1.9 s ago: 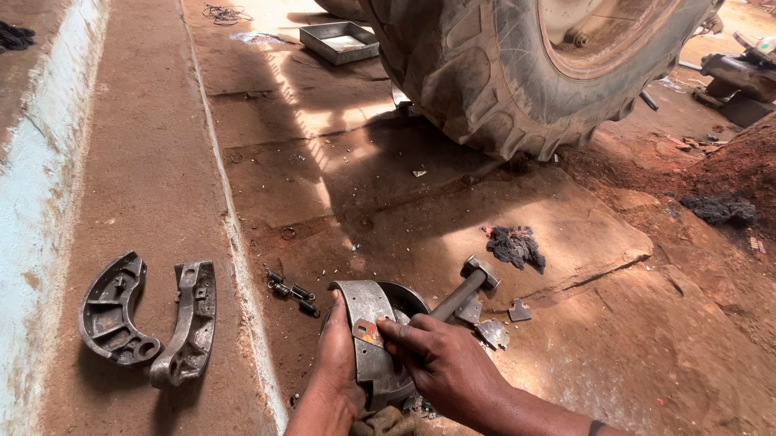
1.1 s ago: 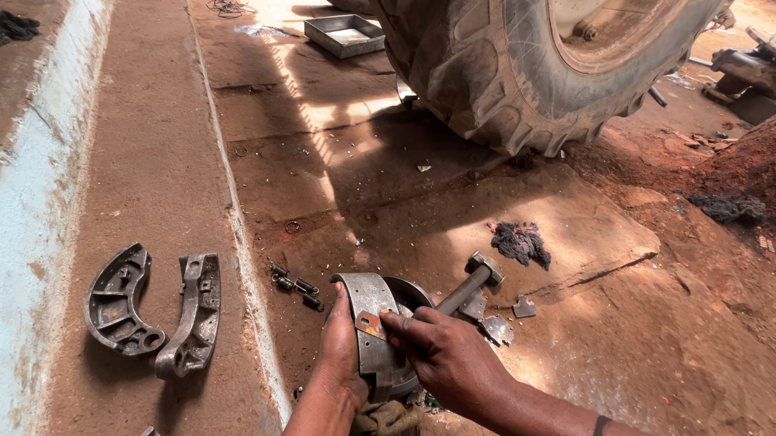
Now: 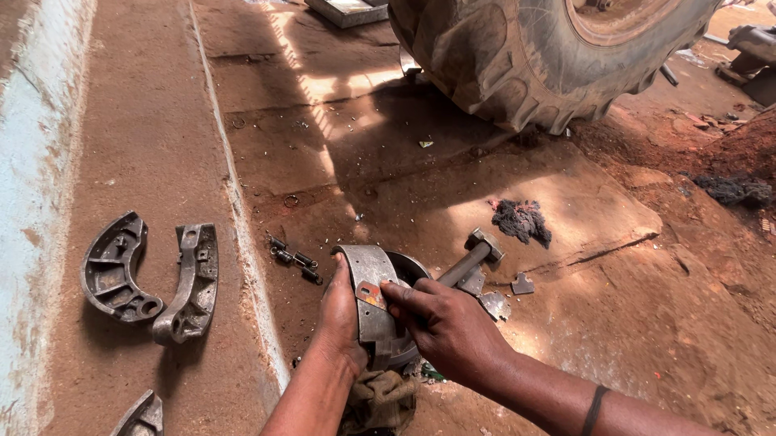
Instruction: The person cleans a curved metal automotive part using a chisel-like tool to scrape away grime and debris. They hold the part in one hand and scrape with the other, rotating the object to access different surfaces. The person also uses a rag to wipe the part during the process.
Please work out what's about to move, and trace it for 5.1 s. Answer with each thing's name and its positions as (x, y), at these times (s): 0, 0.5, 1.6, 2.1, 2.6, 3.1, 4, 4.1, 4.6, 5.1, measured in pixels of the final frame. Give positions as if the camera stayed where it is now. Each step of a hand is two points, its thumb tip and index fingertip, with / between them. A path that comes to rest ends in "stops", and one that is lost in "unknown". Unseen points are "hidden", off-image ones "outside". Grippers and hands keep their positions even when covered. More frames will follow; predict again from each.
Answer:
curved metal brake shoe: (377, 300) (376, 300) (375, 302) (376, 303) (373, 303) (379, 298) (367, 296) (365, 297) (355, 292) (343, 294)
flat rusty scraper blade: (392, 304) (389, 303) (390, 304) (389, 305) (387, 305) (398, 288) (394, 303) (394, 306) (394, 295) (395, 293)
left hand: (336, 255)/(387, 263) (334, 260)/(385, 266) (335, 259)/(388, 267) (334, 260)/(384, 268) (333, 257)/(386, 262) (342, 254)/(391, 270) (321, 258)/(382, 265) (318, 261)/(382, 262) (300, 273)/(362, 259) (282, 278)/(332, 253)
right hand: (396, 313)/(381, 286) (396, 312)/(381, 283) (396, 314)/(382, 285) (396, 313)/(378, 282) (393, 313)/(381, 286) (405, 298)/(388, 275) (413, 307)/(379, 295) (398, 313)/(369, 305) (393, 301)/(367, 294) (400, 307)/(373, 288)

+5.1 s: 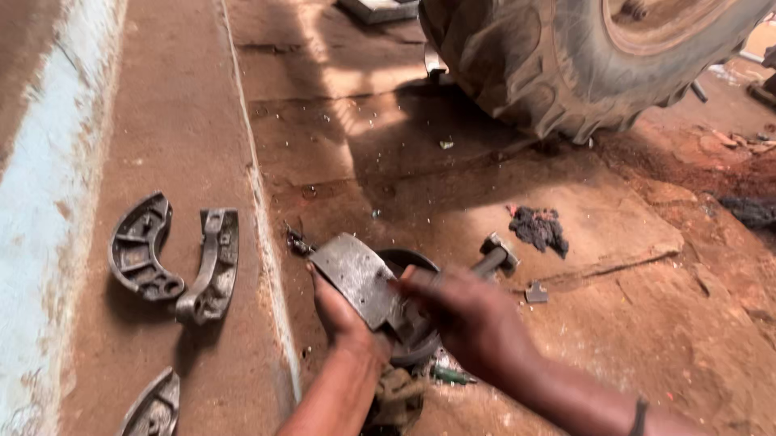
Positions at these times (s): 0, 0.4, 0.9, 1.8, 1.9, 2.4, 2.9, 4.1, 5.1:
flat rusty scraper blade: (418, 288) (444, 265) (446, 285) (439, 276) (435, 289) (432, 293) (430, 301) (447, 279) (452, 275)
left hand: (304, 265)/(353, 244) (309, 262)/(364, 245) (305, 265)/(351, 259) (308, 267)/(356, 250) (304, 264)/(352, 250) (299, 261)/(347, 246) (301, 261)/(350, 245) (297, 261)/(329, 258) (296, 257)/(333, 258)
right hand: (422, 302)/(396, 281) (448, 268)/(450, 250) (423, 303)/(419, 284) (419, 295)/(414, 299) (415, 296)/(409, 300) (407, 314)/(402, 313) (395, 321)/(395, 318) (419, 297)/(414, 305) (422, 298)/(417, 297)

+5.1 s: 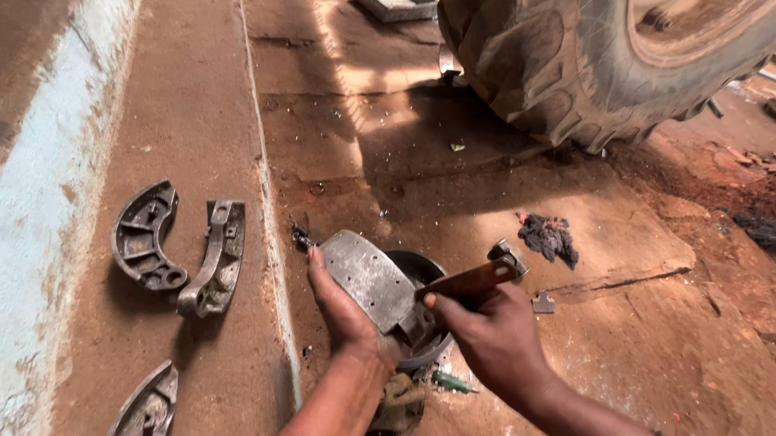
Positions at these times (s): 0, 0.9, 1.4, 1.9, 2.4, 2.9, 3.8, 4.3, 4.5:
curved metal brake shoe: (369, 282) (409, 288) (412, 288) (401, 278) (367, 263) (349, 254) (344, 262) (359, 255) (367, 255)
flat rusty scraper blade: (466, 282) (465, 275) (467, 278) (472, 280) (477, 277) (463, 291) (459, 278) (441, 294) (441, 303)
left hand: (306, 254)/(342, 257) (399, 259)/(412, 282) (403, 253)/(414, 282) (406, 255)/(410, 277) (402, 252)/(415, 268) (387, 251)/(402, 271) (356, 242)/(392, 242) (376, 239)/(387, 264) (384, 241)/(400, 264)
right hand: (434, 304)/(428, 303) (439, 299)/(437, 309) (436, 300)/(431, 306) (443, 299)/(445, 308) (452, 288)/(442, 296) (434, 301)/(427, 312) (435, 291)/(428, 299) (429, 316)/(420, 318) (430, 318)/(424, 324)

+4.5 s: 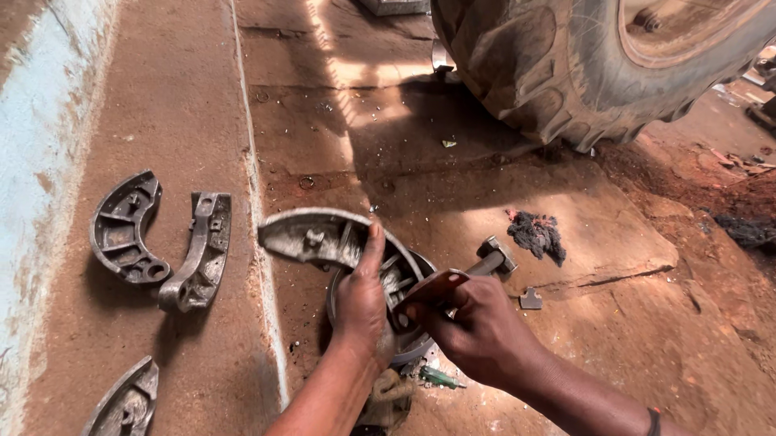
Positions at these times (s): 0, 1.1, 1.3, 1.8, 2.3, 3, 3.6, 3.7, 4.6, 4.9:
curved metal brake shoe: (355, 246) (350, 243) (351, 245) (353, 245) (357, 246) (385, 247) (416, 254) (417, 256) (431, 267) (427, 268)
flat rusty scraper blade: (429, 294) (455, 273) (457, 273) (455, 271) (454, 274) (427, 298) (442, 280) (449, 256) (457, 280) (451, 283)
left hand: (373, 232)/(389, 256) (366, 226)/(379, 245) (369, 228)/(377, 243) (367, 228)/(377, 238) (371, 225)/(377, 225) (371, 236)/(403, 242) (385, 236)/(445, 254) (396, 235)/(452, 266) (405, 245)/(450, 271) (403, 243)/(450, 258)
right hand: (419, 309)/(412, 315) (432, 301)/(429, 311) (433, 295)/(430, 302) (431, 291)/(430, 298) (429, 294)/(428, 301) (418, 312)/(412, 323) (426, 304)/(423, 301) (433, 282)/(429, 281) (440, 290)/(440, 290) (435, 298)/(434, 289)

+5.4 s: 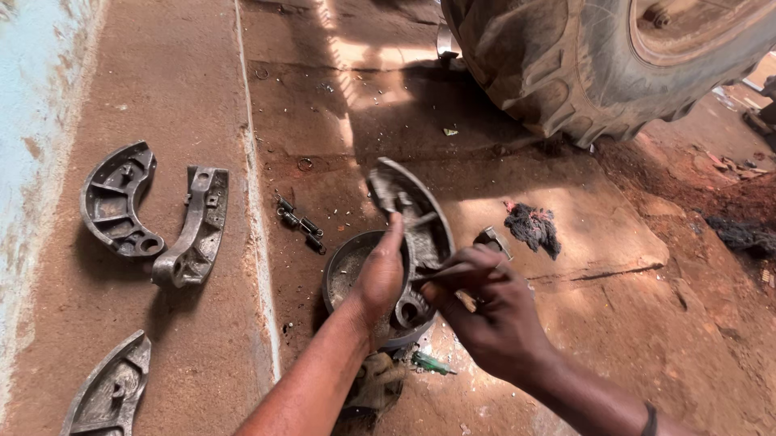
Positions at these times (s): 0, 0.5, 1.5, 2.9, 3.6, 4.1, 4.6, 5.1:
curved metal brake shoe: (420, 233) (379, 221) (366, 218) (343, 232) (339, 232) (376, 218) (421, 229) (444, 252)
flat rusty scraper blade: (443, 274) (458, 271) (467, 264) (460, 274) (458, 265) (437, 281) (466, 304) (475, 313)
left hand: (391, 213)/(440, 234) (360, 205)/(367, 214) (348, 215)/(352, 214) (328, 218)/(332, 208) (327, 222)/(333, 211) (340, 212)/(355, 201) (382, 209)/(417, 214) (411, 226)/(468, 253)
right hand: (431, 291)/(429, 300) (432, 289)/(426, 304) (439, 274)/(427, 287) (427, 286)/(414, 301) (424, 276)/(415, 297) (417, 294)/(412, 292) (436, 304)/(435, 286) (443, 306)/(438, 289)

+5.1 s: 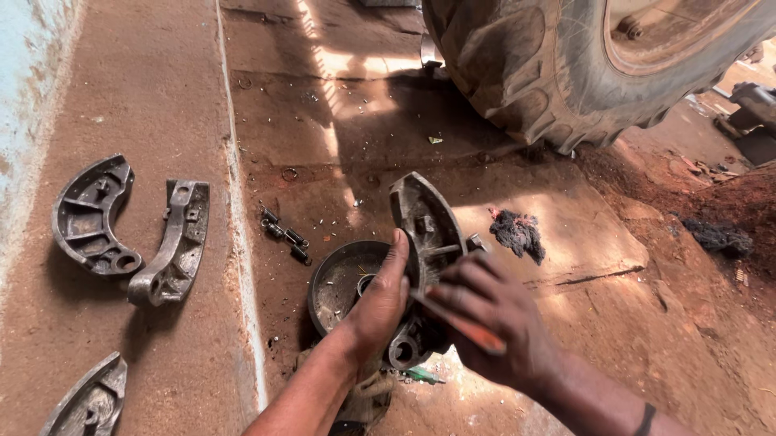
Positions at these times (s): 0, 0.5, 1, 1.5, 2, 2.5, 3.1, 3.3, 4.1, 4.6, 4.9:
curved metal brake shoe: (429, 262) (430, 263) (437, 279) (448, 290) (454, 295) (434, 271) (409, 282) stops
flat rusty scraper blade: (460, 322) (455, 277) (457, 310) (481, 292) (480, 289) (508, 256) (444, 287) (459, 288) (456, 262) (454, 269) (452, 290)
left hand: (395, 236)/(453, 261) (398, 226)/(462, 261) (412, 242)/(463, 272) (425, 245)/(478, 278) (428, 256)/(466, 282) (406, 243)/(454, 272) (376, 224)/(423, 280) (379, 230)/(425, 252) (365, 238)/(427, 263) (371, 232)/(432, 249) (370, 238)/(429, 257)
right hand: (428, 316)/(423, 299) (444, 288)/(443, 275) (439, 319)/(436, 309) (455, 293)/(452, 273) (464, 295)/(465, 274) (470, 265)/(470, 260) (433, 293)/(426, 282) (432, 296)/(427, 290) (432, 272)/(427, 271) (436, 279)/(429, 278) (430, 291)/(425, 284)

